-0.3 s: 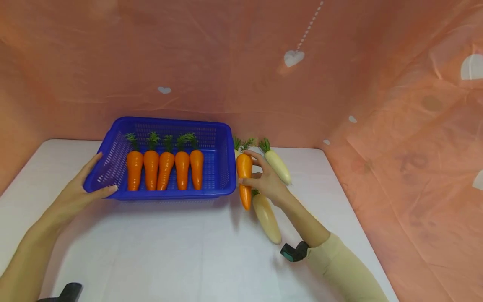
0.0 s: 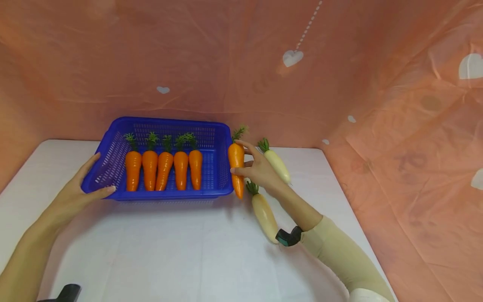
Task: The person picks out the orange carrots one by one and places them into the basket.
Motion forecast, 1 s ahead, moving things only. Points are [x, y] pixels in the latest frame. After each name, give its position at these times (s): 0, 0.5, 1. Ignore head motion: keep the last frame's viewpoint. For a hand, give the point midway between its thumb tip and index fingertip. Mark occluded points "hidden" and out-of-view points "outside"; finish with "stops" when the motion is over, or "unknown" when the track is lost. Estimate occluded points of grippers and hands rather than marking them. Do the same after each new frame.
orange toy carrot: [237, 167] [214, 155] [200, 157]
right hand: [230, 155] [207, 144] [192, 147]

